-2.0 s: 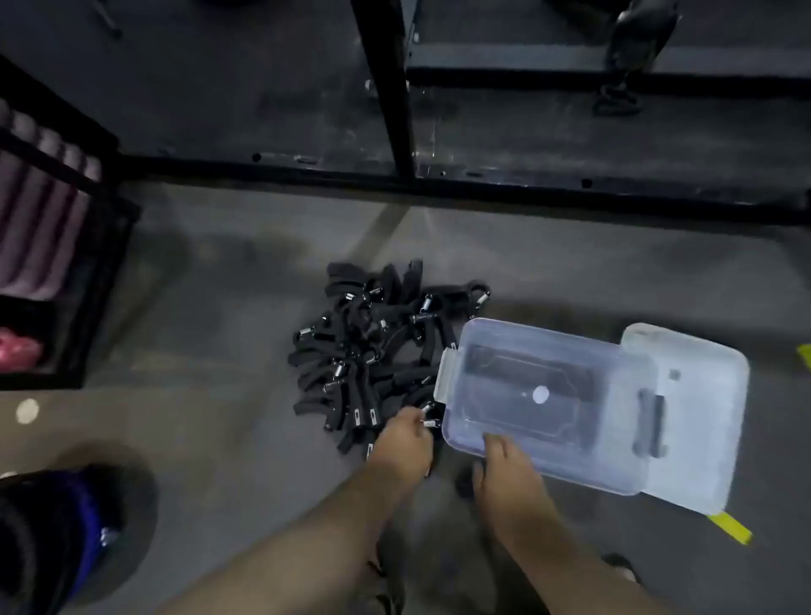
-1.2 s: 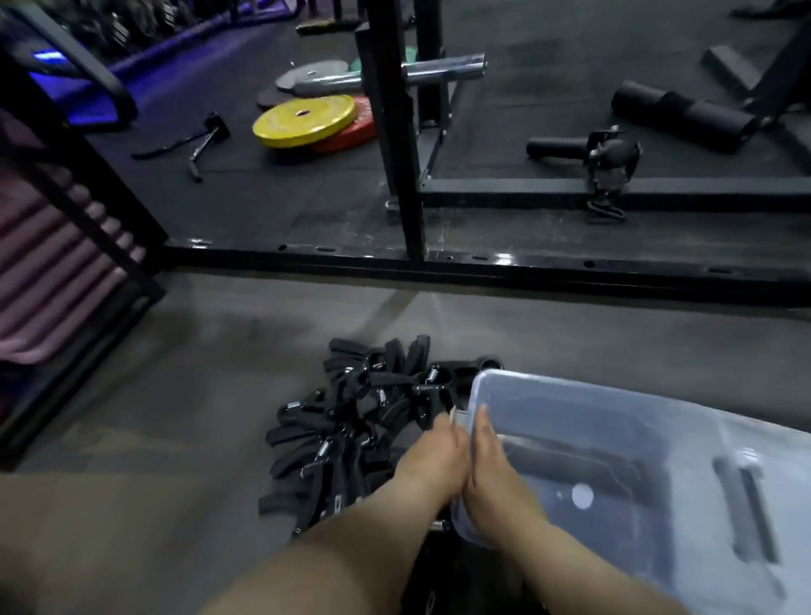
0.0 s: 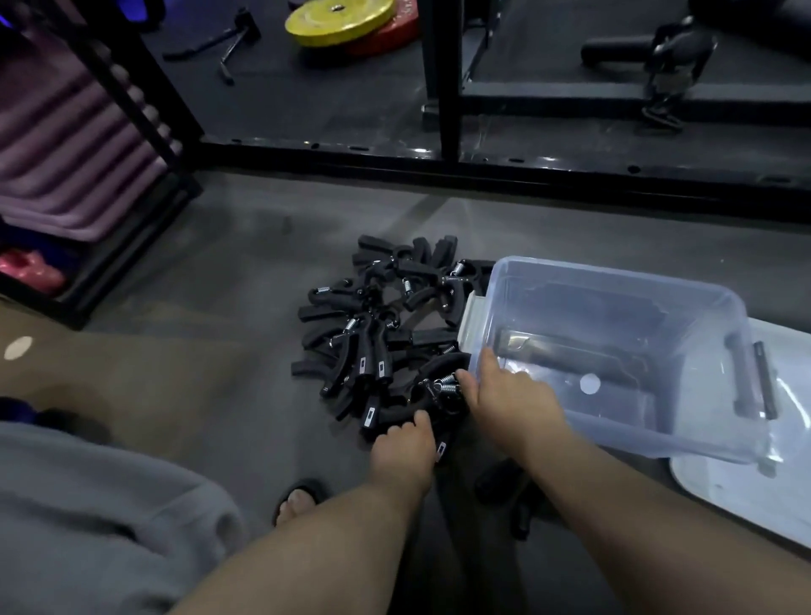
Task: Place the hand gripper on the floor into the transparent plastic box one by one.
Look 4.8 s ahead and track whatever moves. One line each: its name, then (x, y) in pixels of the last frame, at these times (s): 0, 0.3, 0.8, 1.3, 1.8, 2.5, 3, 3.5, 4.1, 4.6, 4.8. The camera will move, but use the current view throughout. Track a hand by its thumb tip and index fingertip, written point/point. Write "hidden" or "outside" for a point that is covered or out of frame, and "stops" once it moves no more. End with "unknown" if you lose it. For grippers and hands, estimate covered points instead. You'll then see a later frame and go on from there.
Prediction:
black hand gripper: (413, 406) (413, 406) (408, 407) (432, 294) (515, 288) (597, 354) (527, 355) (527, 360) stops
black hand gripper: (513, 492) (513, 492) (513, 492) (513, 492) (513, 492) (513, 492) (513, 492) (513, 492) (513, 492) (534, 470) (537, 470)
left hand: (421, 445)/(416, 419) (418, 451)/(408, 427) (420, 428)/(414, 404) (445, 303)/(475, 320) (498, 299)/(501, 316) (480, 364)/(483, 341) (482, 338)/(488, 301) (483, 340)/(487, 300) (472, 355)/(481, 303) (463, 364)/(480, 305) (464, 361)/(483, 304)
right hand: (463, 369)/(489, 345) (468, 375)/(489, 375) (490, 392)/(502, 371) (471, 319)/(455, 340) (524, 283)/(470, 310) (602, 360)/(597, 353) (542, 365)/(532, 365) (542, 368)/(539, 371) (537, 353)/(521, 340) (501, 501)/(498, 461) (481, 493)/(483, 459)

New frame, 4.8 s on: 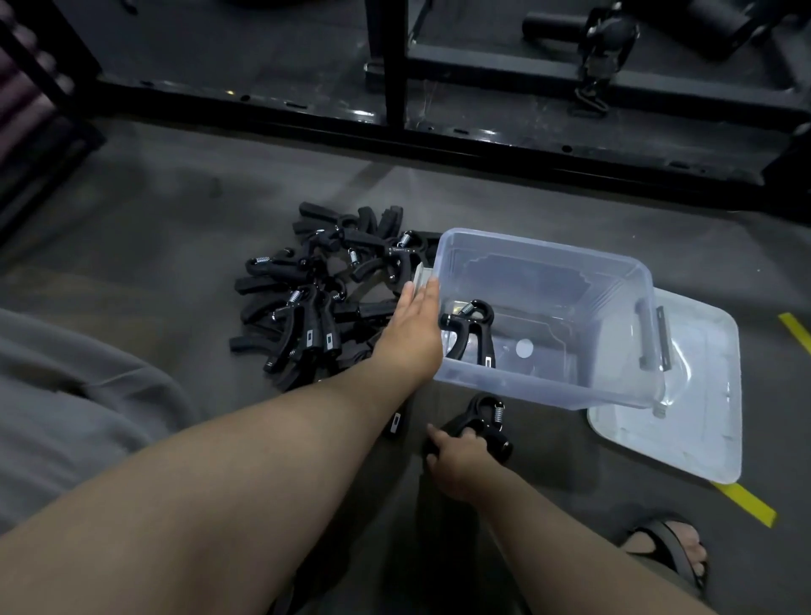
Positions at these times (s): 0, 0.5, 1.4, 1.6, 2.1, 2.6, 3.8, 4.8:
black hand gripper: (479, 427) (493, 425) (526, 288) (533, 313) (529, 342) (522, 339) stops
left hand: (414, 330)/(432, 274) (414, 329)/(433, 270) (423, 318)/(434, 272) (445, 299)/(444, 258) (445, 310)/(443, 261) (445, 306)/(444, 261) (455, 308)/(430, 264) (317, 339)/(297, 345)
right hand: (429, 452)/(430, 421) (477, 462)/(479, 440) (543, 310)/(519, 297) (542, 321)/(535, 319) (539, 346)/(534, 347) (539, 355)/(540, 353) (448, 263)/(444, 250) (417, 308)/(444, 257)

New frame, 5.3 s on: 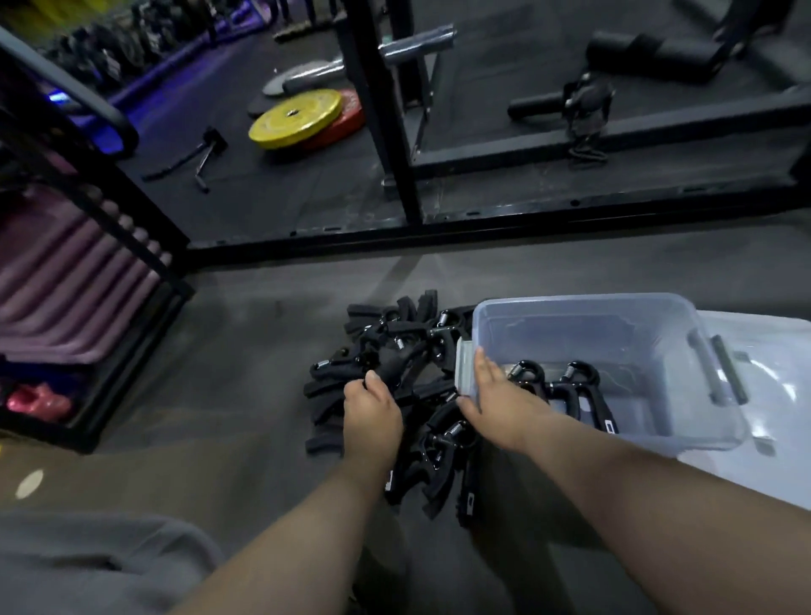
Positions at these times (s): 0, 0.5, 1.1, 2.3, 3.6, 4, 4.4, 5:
black hand gripper: (384, 366) (437, 381) (522, 356) (521, 396) (524, 387) stops
left hand: (368, 374)/(370, 394) (437, 391)/(427, 386) (479, 412)/(485, 383) (486, 394)/(488, 344) (486, 389)/(485, 338) stops
right hand: (461, 397)/(482, 346) (467, 374)/(462, 404) (531, 371)/(523, 369) (539, 423)/(564, 397) (538, 417)/(557, 390) (543, 421)/(558, 392) (540, 414)/(555, 391) (543, 425)/(560, 393)

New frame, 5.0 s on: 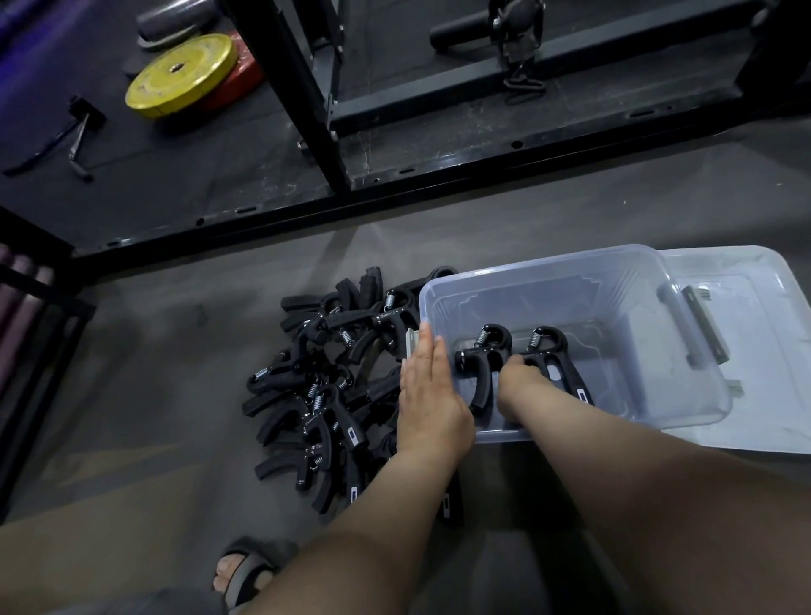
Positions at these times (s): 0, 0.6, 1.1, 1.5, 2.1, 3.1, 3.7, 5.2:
black hand gripper: (345, 422) (345, 422) (345, 422) (345, 422) (343, 423) (344, 376) (363, 334) (549, 368)
left hand: (443, 385)/(434, 329) (444, 392)/(435, 330) (442, 386)/(411, 348) (345, 461)/(326, 431) (374, 444)/(358, 420) (308, 386)/(316, 383) (342, 358)/(343, 344) (457, 382)/(441, 334)
right hand: (512, 407)/(526, 366) (507, 388)/(528, 359) (425, 350)/(419, 319) (409, 389)/(419, 330) (413, 391)/(418, 329) (412, 392)/(420, 331) (417, 341)/(412, 343) (563, 366)/(560, 363)

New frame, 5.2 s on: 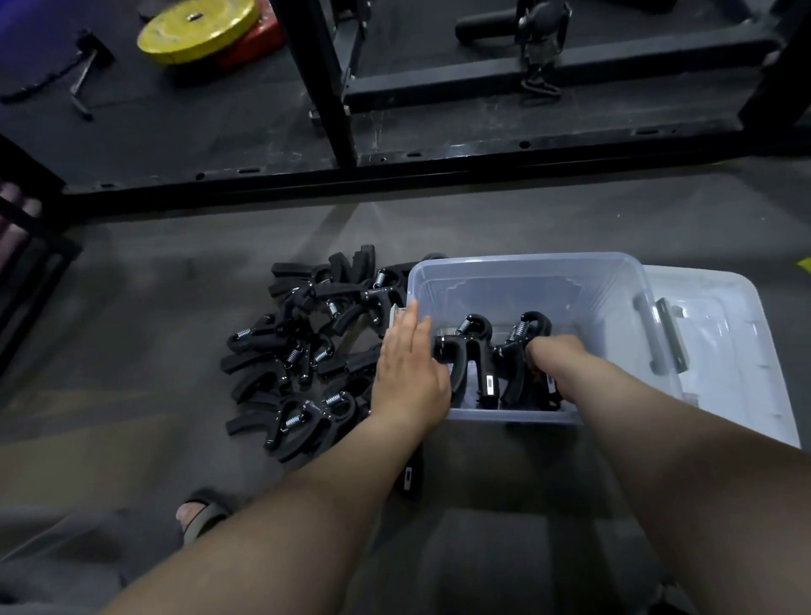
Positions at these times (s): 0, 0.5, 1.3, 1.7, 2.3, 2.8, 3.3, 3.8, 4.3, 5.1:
black hand gripper: hidden hidden hidden hidden hidden hidden hidden (372, 384) (379, 376) (362, 366)
left hand: (433, 359)/(424, 312) (431, 362)/(426, 315) (433, 365)/(427, 317) (433, 363)/(427, 317) (432, 364)/(426, 317) (435, 363)/(427, 314) (411, 362)/(399, 323) (342, 406)/(329, 376) (384, 389)/(381, 359) (365, 367)/(352, 374)
right hand: (536, 359)/(534, 356) (539, 364)/(549, 367) (540, 373)/(543, 369) (534, 373)/(543, 360) (534, 378)/(542, 357) (534, 335)/(555, 322) (407, 309)/(414, 278) (393, 336)/(417, 284) stops

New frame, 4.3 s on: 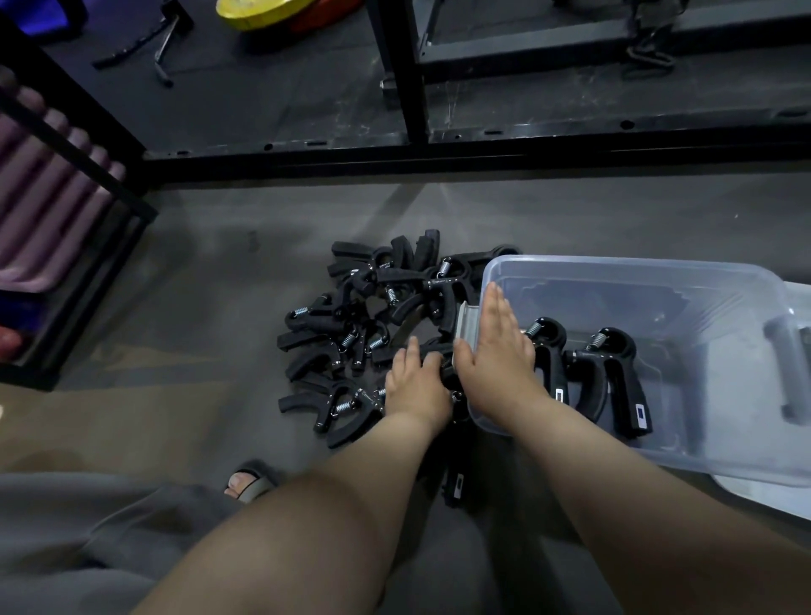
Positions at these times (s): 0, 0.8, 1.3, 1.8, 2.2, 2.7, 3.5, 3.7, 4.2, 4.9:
black hand gripper: (437, 374) (423, 363) (385, 303) (472, 285) (535, 300) (547, 308) (549, 353) (541, 355) (535, 356) (534, 357)
left hand: (442, 388)/(440, 356) (426, 365)/(411, 370) (380, 324)/(360, 321) (506, 377)/(501, 338) (510, 334)/(514, 358) (520, 322)/(523, 341) (485, 344)/(473, 294) stops
right hand: (460, 336)/(494, 281) (461, 337)/(495, 282) (468, 335)/(490, 293) (481, 285)/(471, 287) (561, 275)/(517, 293) (541, 312)/(528, 319) (563, 358)/(566, 353) (548, 358)/(546, 361) (557, 371)/(569, 354) (558, 370)/(570, 353)

